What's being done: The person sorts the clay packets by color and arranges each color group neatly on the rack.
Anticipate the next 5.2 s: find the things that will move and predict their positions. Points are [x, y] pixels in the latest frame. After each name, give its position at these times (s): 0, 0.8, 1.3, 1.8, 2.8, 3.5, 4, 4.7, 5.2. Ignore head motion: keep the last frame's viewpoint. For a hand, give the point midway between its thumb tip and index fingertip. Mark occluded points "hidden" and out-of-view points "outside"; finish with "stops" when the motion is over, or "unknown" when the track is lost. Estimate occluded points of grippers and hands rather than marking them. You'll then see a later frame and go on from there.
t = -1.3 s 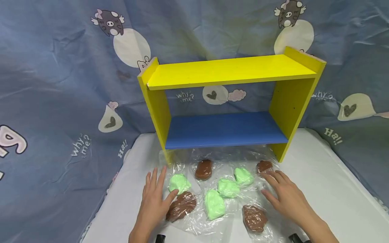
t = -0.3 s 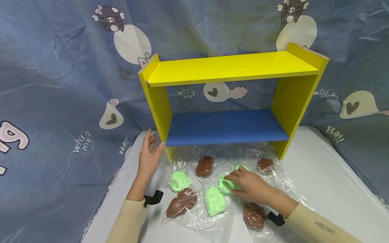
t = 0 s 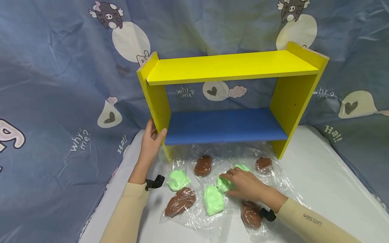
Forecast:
green clay packet: [224, 184] [224, 182] [228, 174] [243, 161] [271, 144] [309, 101] [305, 79] [300, 53] [286, 65]
left hand: [156, 123] [162, 130] [163, 135] stops
right hand: [219, 185] [219, 183] [224, 175] [235, 161] [266, 145] [309, 100] unknown

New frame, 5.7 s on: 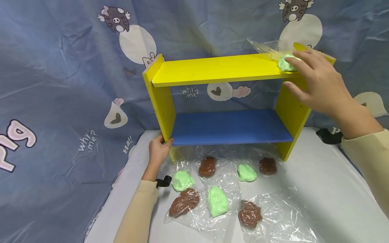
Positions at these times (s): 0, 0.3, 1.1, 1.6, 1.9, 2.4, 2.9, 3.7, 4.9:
green clay packet: [246, 173] [246, 173] [246, 173] [244, 170] [243, 169] [245, 165] [251, 162] [268, 145] [269, 63]
right hand: [283, 72] [276, 100] [243, 169] [237, 172] [238, 170] [242, 166] [250, 162] [277, 146] [269, 64]

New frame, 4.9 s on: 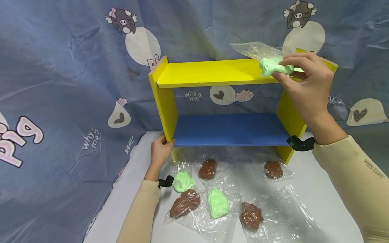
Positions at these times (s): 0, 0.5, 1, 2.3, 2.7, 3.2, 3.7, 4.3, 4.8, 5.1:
green clay packet: [274, 66] [264, 71] [258, 68] [263, 71] stops
right hand: [274, 67] [261, 71] [255, 71] [265, 108] [253, 140] [236, 170] [215, 196] [213, 206] [213, 205] [214, 201]

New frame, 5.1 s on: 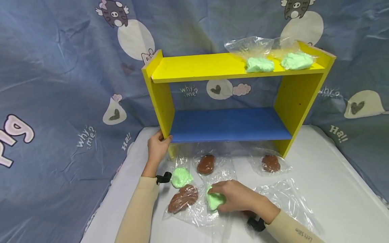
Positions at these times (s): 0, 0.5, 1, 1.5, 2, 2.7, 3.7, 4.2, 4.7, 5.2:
green clay packet: [215, 198] [213, 184] [216, 178] [222, 166] [228, 153] [229, 121] [250, 55] [239, 43] [221, 64] [215, 65]
right hand: [209, 200] [209, 185] [212, 179] [219, 168] [228, 156] [231, 125] [263, 55] [244, 44] [223, 64] [220, 69]

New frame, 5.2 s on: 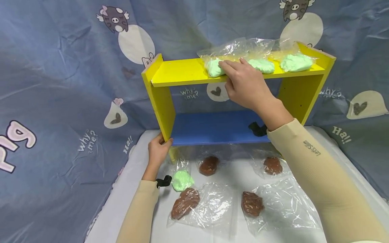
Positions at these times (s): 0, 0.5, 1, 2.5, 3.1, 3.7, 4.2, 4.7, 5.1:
green clay packet: [182, 180] [182, 180] [182, 180] [178, 182] [178, 183] [180, 175] [185, 167] [191, 154] [195, 144]
right hand: [219, 71] [222, 81] [217, 112] [171, 180] [172, 184] [177, 176] [182, 170] [188, 153] [192, 143]

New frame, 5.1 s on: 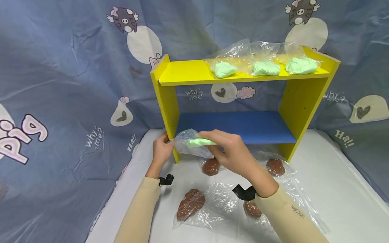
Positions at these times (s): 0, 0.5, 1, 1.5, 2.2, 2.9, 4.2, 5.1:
green clay packet: [201, 142] [206, 122] [211, 92] [221, 44] [192, 68] [187, 73] [191, 73] [191, 73]
right hand: [198, 142] [204, 122] [213, 87] [229, 38] [195, 63] [191, 78] [233, 125] [240, 196]

